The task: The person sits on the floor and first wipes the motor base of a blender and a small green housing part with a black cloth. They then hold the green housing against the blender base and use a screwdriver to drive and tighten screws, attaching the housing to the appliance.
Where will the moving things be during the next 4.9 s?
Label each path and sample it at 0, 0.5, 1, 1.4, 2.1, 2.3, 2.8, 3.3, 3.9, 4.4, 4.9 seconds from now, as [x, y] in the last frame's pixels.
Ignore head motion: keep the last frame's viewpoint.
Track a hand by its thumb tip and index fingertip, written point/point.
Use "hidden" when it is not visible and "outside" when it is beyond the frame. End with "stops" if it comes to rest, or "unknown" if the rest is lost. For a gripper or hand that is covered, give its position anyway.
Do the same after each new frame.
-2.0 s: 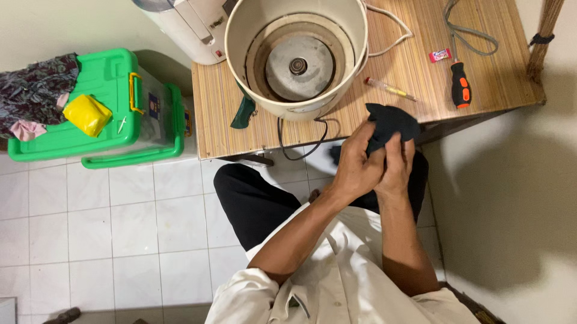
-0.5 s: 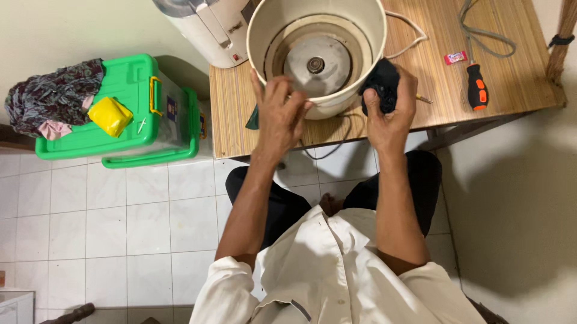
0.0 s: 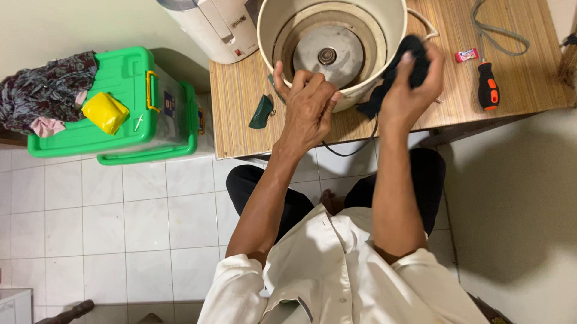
black cloth: [401, 70] [398, 74] [401, 74] [404, 63] [407, 107] [401, 107] [406, 73] [393, 80] [374, 104] [393, 83] [372, 94]
left hand: [339, 92]/[334, 94] [336, 90]/[332, 94] [338, 90]/[335, 98] [341, 108]/[336, 93] [384, 127]/[379, 110] [398, 143]/[393, 127] [342, 93]/[333, 79] [334, 122]/[341, 80] [368, 132]/[371, 119] [344, 93]/[343, 76] [329, 99]/[341, 86]
right hand: [402, 57]/[414, 50] [394, 60]/[404, 63] [400, 63]/[406, 65] [385, 86]/[412, 58] [409, 113]/[441, 71] [404, 97]/[412, 73] [437, 53]/[426, 48] [421, 68]/[412, 58] [390, 98]/[381, 84] [387, 83]/[411, 66] [359, 98]/[381, 80]

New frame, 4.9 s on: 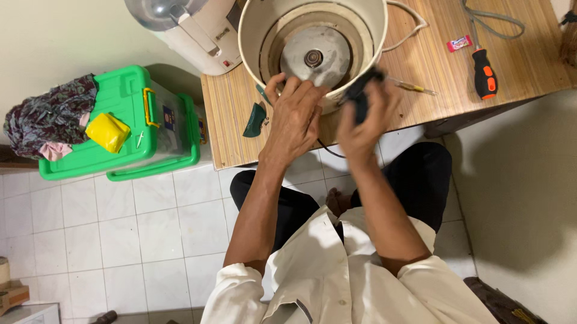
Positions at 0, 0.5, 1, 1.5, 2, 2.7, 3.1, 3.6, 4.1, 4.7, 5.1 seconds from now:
black cloth: [362, 94] [378, 77] [370, 86] [370, 84] [391, 54] [323, 119] [288, 121] [284, 120] [275, 126] [273, 109] [273, 113]
cream round appliance base: [313, 47] [311, 47] [310, 45] [310, 45] [307, 47] [306, 44] [301, 45] [294, 48] [277, 49] [292, 45] [293, 43]
left hand: [316, 106]/[327, 91] [317, 106]/[330, 88] [320, 103]/[322, 100] [322, 107]/[322, 104] [320, 101]/[322, 102] [276, 77]/[274, 94] [269, 83]/[267, 98] [268, 83]/[269, 91] [265, 129]/[251, 116] [271, 110]/[258, 102] [272, 108]/[264, 104]
right hand: [350, 99]/[370, 79] [371, 74]/[387, 62] [360, 85]/[375, 75] [359, 92]/[372, 80] [388, 54]/[397, 47] [312, 119]/[309, 113] [287, 128]/[276, 121] [285, 134]/[273, 124] [279, 121]/[282, 99] [282, 88]/[311, 106] [280, 88]/[309, 104]

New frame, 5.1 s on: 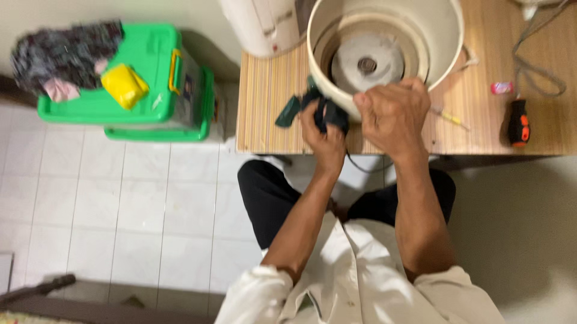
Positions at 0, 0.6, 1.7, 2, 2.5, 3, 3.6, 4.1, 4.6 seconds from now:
black cloth: [328, 112] [326, 95] [391, 140] [402, 143] [413, 96] [393, 90] [414, 57] [393, 96] [395, 107]
cream round appliance base: [382, 50] [380, 51] [381, 56] [386, 50] [396, 43] [393, 29] [389, 35] [388, 33] [383, 38]
left hand: [328, 106]/[320, 101] [332, 99]/[321, 94] [339, 106]/[343, 78] [345, 88]/[348, 84] [400, 51]/[388, 44] [422, 27]/[404, 33] [416, 32]/[400, 41] [408, 30]/[390, 43] [400, 44]/[383, 57]
right hand: [355, 90]/[372, 112] [355, 90]/[373, 112] [396, 144]/[402, 127] [408, 147]/[417, 128] [396, 112]/[428, 89] [392, 86]/[414, 65] [404, 64]/[430, 44] [384, 97]/[401, 80] [389, 102]/[403, 92]

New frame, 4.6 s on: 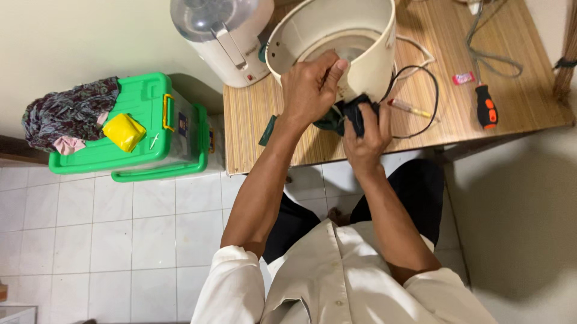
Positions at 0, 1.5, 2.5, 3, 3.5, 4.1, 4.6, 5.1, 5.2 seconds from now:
black cloth: [357, 112] [391, 116] [395, 96] [383, 111] [369, 130] [401, 96] [402, 104] [455, 66] [455, 78]
cream round appliance base: [332, 56] [348, 73] [343, 76] stops
left hand: [345, 58]/[335, 71] [373, 130]/[370, 116] [346, 131]/[349, 128] [349, 132]/[348, 128] [349, 133]/[349, 128] [351, 129]/[352, 123] [353, 128]/[355, 122] [350, 126]/[348, 123] [345, 130]/[345, 125]
right hand: [351, 109]/[360, 98] [416, 114]/[413, 100] [408, 83]/[408, 79] [399, 108]/[401, 94] [383, 132]/[397, 111] [404, 101]/[409, 82] [419, 88]/[415, 84] [446, 76]/[451, 68] [424, 76]/[425, 62]

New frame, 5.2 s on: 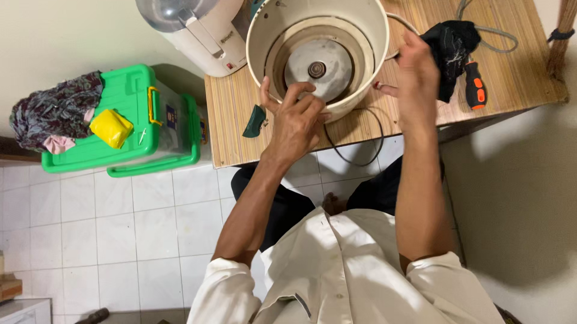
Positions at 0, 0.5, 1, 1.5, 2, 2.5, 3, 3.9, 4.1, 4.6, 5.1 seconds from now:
black cloth: [449, 52] [449, 52] [449, 52] [449, 52] [449, 52] [444, 36] [433, 84] outside [427, 38] [408, 47] [415, 53]
small green housing part: [254, 121] [254, 121] [254, 121] [247, 120] [333, 168] [391, 149] [411, 84] [429, 54] [409, 56] [395, 59] [400, 36]
left hand: [324, 116]/[323, 111] [296, 110]/[302, 99] [247, 137]/[239, 129] [254, 132]/[247, 125] [328, 178]/[315, 163] [377, 159]/[379, 130] [405, 81]/[406, 57] [416, 46]/[430, 15] [403, 29]/outside [388, 36]/[405, 17] [390, 32]/[407, 8]
right hand: [404, 54]/[407, 38] [354, 74]/[382, 42] [397, 104]/[383, 118] [381, 112]/[386, 108] [469, 74]/[478, 61] [460, 29]/[469, 15] [444, 73]/[440, 63] outside [431, 22]/[442, 4] [412, 27]/[420, 16] [438, 3]/outside

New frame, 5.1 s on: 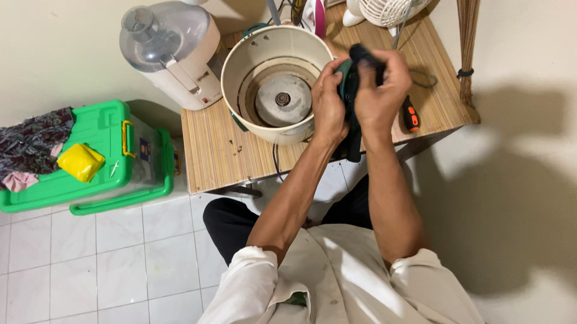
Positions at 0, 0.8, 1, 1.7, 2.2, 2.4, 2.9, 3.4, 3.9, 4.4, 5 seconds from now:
black cloth: [359, 90] [352, 79] [351, 79] [407, 60] [386, 80] [383, 88] [407, 80] [377, 108] [385, 88] [400, 104] [385, 105]
small green housing part: [344, 77] [343, 47] [343, 39] [361, 85] [364, 87] [364, 90] [368, 100] [370, 89] [370, 120] [370, 117] [368, 107]
left hand: [337, 74]/[348, 57] [327, 44]/[343, 32] [334, 43]/[349, 28] [355, 71]/[377, 58] [352, 83]/[365, 69] [354, 82]/[367, 70] [362, 91]/[371, 80] [354, 91]/[370, 80] [359, 101]/[369, 92] [365, 94]/[362, 93] [365, 94]/[377, 89]
right hand: [365, 55]/[374, 52] [347, 61]/[356, 51] [343, 67]/[354, 60] [411, 53]/[418, 43] [389, 70]/[397, 65] [385, 77]/[397, 68] [410, 67]/[417, 63] [373, 97]/[386, 89] [382, 75]/[391, 77] [406, 96]/[405, 93] [373, 111]/[383, 94]

